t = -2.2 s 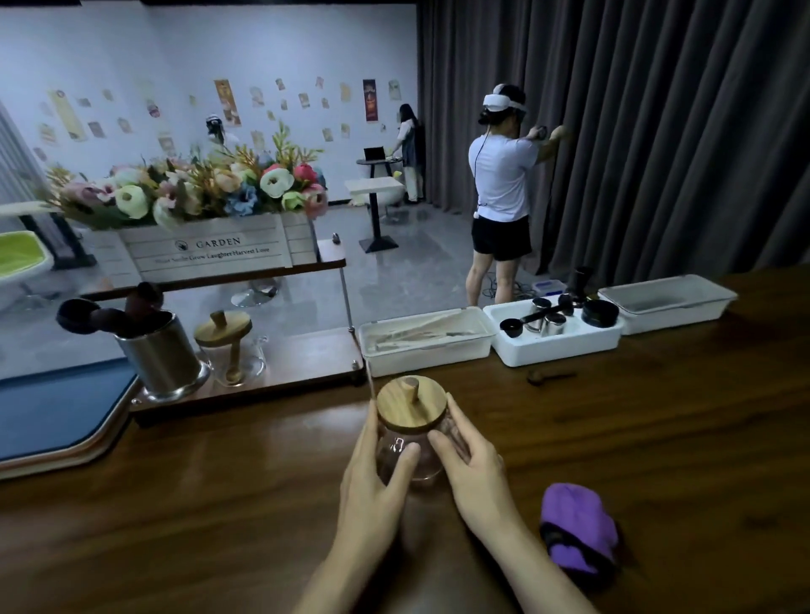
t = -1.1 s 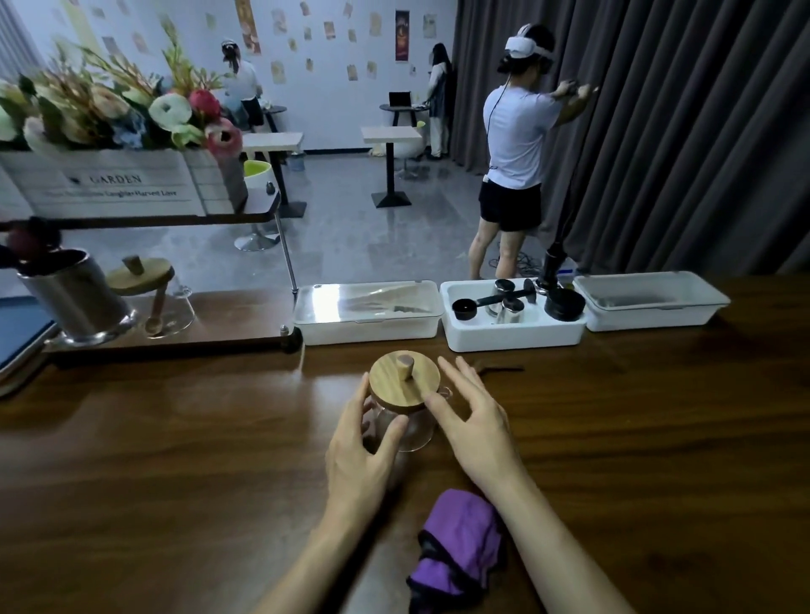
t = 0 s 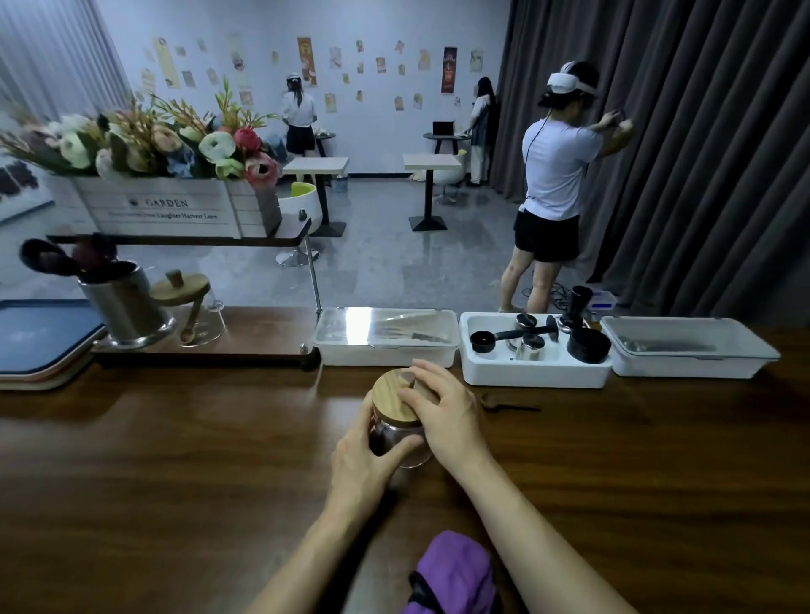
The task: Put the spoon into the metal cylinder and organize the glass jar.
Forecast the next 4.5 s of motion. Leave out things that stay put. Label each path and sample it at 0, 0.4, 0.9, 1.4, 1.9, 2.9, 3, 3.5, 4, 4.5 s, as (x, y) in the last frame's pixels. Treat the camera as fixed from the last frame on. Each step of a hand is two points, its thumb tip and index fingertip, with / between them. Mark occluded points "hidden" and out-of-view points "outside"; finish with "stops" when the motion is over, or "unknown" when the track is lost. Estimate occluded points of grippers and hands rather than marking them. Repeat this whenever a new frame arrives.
clear glass jar with handle: (401, 434) (401, 435) (400, 435) (399, 435) (400, 435) (400, 433) (400, 433) (405, 421) (414, 424) (416, 422)
round wooden lid with knob: (402, 396) (404, 395) (401, 396) (402, 394) (401, 393) (402, 391) (402, 389) (462, 409) (492, 462) (492, 461)
right hand: (404, 392)/(404, 375) (402, 394)/(405, 375) (404, 389)/(400, 373) (404, 387)/(396, 373) (402, 385)/(394, 380) (402, 385)/(392, 383) (407, 380)/(400, 373) (470, 406)/(470, 385) (491, 459)/(492, 448) (528, 418)/(528, 399)

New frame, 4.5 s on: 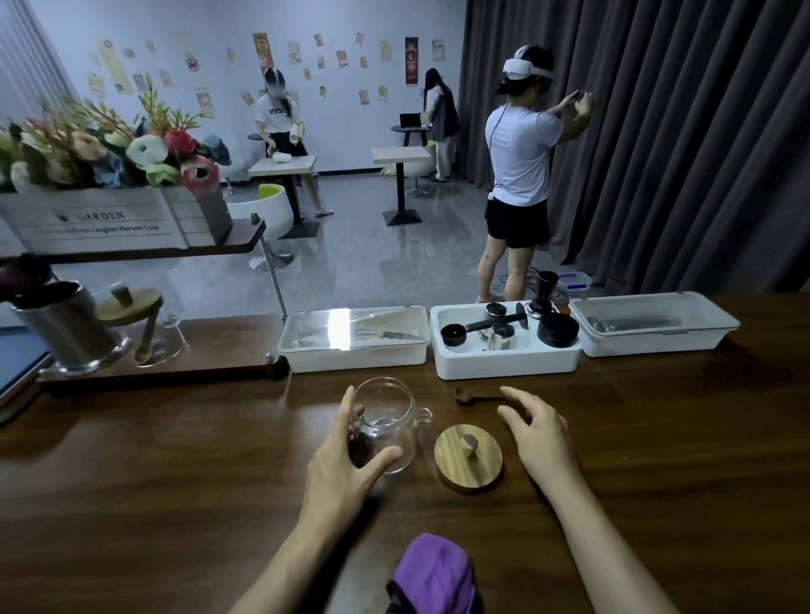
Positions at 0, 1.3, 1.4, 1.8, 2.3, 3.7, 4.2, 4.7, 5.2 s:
round wooden lid with knob: (468, 457) (468, 457) (468, 457) (468, 457) (468, 457) (465, 455) (448, 430) (463, 442) (472, 419)
small wooden spoon: (481, 396) (427, 375) (413, 375) (386, 382) (378, 432) stops
left hand: (402, 452)/(351, 383) (404, 438)/(350, 371) (402, 438)/(350, 370) (388, 425)/(349, 370) (387, 423)/(351, 371) (389, 435)/(354, 375) (393, 441)/(357, 381) stops
right hand: (501, 409)/(501, 389) (450, 384)/(448, 373) (436, 381)/(434, 371) (418, 376)/(409, 368) (408, 383)/(402, 382) (464, 456)/(472, 434) (449, 388)/(441, 386) (470, 414)/(461, 413) (473, 421)/(479, 402)

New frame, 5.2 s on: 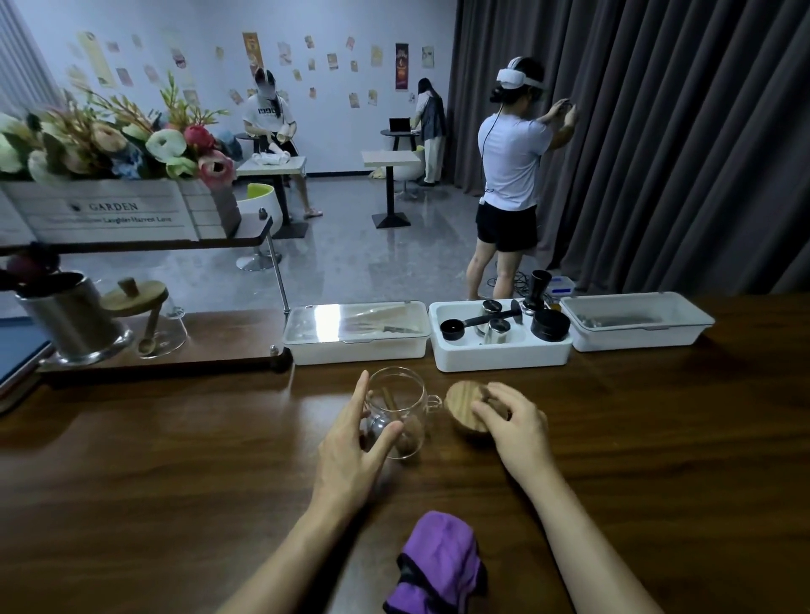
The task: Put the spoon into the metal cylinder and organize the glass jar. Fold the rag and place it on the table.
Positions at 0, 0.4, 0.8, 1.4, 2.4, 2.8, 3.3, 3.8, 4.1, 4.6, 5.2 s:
clear glass jar with handle: (396, 414) (392, 422) (396, 424) (395, 424) (220, 329) (228, 327) stops
round wooden lid with knob: (473, 406) (391, 384) (396, 386) (395, 386) (212, 294) (222, 292) stops
small wooden spoon: (395, 415) (395, 415) (392, 430) (392, 428) (212, 330) (225, 329) (232, 329) stops
left hand: (400, 426)/(365, 370) (392, 415)/(354, 363) (389, 391)/(384, 364) (386, 411)/(363, 369) (203, 313)/(196, 291) (209, 308)/(209, 291) (193, 323)/(187, 316) (313, 450)/(319, 427) (405, 542)/(404, 508) outside/(445, 553) (439, 583)/(428, 531)
right hand: (474, 408)/(479, 390) (394, 378)/(397, 360) (393, 384)/(397, 367) (411, 407)/(425, 379) (226, 315)/(240, 300) (227, 313)/(250, 298) (228, 336)/(252, 303) (364, 449)/(364, 421) (451, 534)/(436, 504) (466, 557)/(449, 517) (440, 527)/(440, 527)

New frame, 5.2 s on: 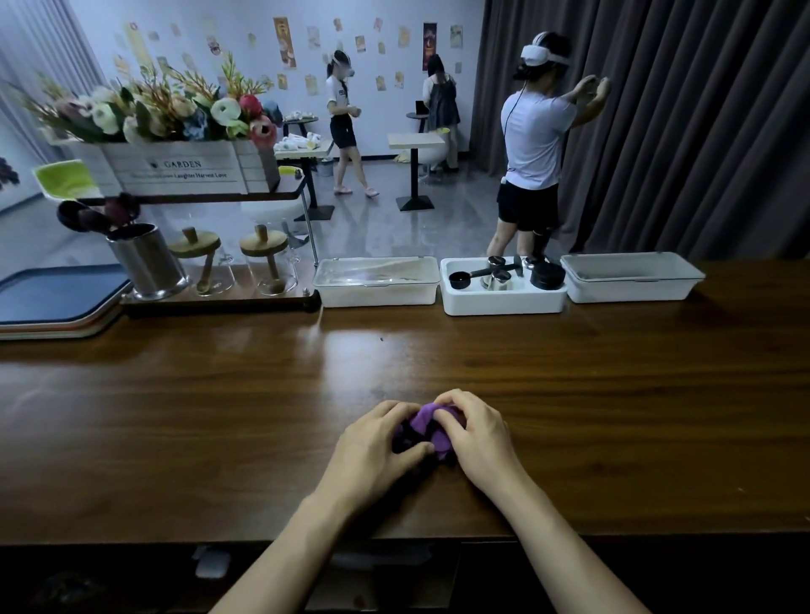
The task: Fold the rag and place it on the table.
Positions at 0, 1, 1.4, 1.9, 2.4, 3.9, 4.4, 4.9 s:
purple rag with black trim: (433, 429) (401, 374) (387, 422) (400, 423) (378, 417) (379, 401) (387, 398) (385, 392)
left hand: (432, 445)/(426, 412) (348, 373)/(363, 362) (353, 409)/(351, 412) (367, 404)/(370, 393) (330, 403)/(332, 383) (336, 422)/(338, 417) (345, 378)/(332, 384) (367, 409)/(363, 387)
right hand: (436, 412)/(436, 412) (440, 371)/(430, 360) (423, 413)/(419, 398) (427, 393)/(429, 393) (398, 383)/(396, 368) (413, 435)/(407, 411) (418, 381)/(425, 383) (415, 412)/(406, 388)

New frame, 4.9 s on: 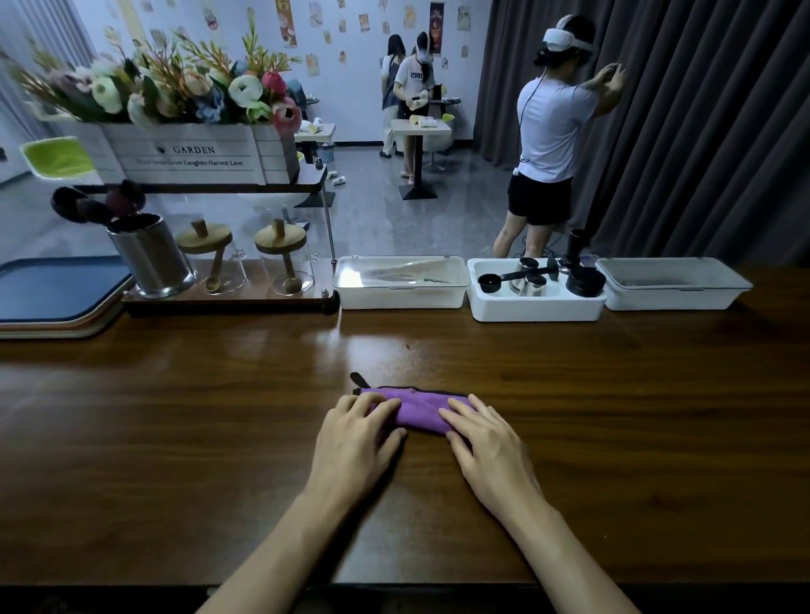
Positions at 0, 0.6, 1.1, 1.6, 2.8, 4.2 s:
purple rag with black trim: (418, 409) (425, 403) (417, 408) (416, 409) (419, 406) (414, 332)
left hand: (399, 428)/(393, 403) (405, 418)/(404, 396) (390, 410)/(399, 380) (410, 409)/(404, 379) (422, 404)/(414, 386) (394, 344)/(399, 337)
right hand: (451, 432)/(440, 405) (450, 433)/(442, 400) (440, 418)/(434, 406) (428, 416)/(424, 382) (433, 414)/(442, 400) (427, 359)/(429, 335)

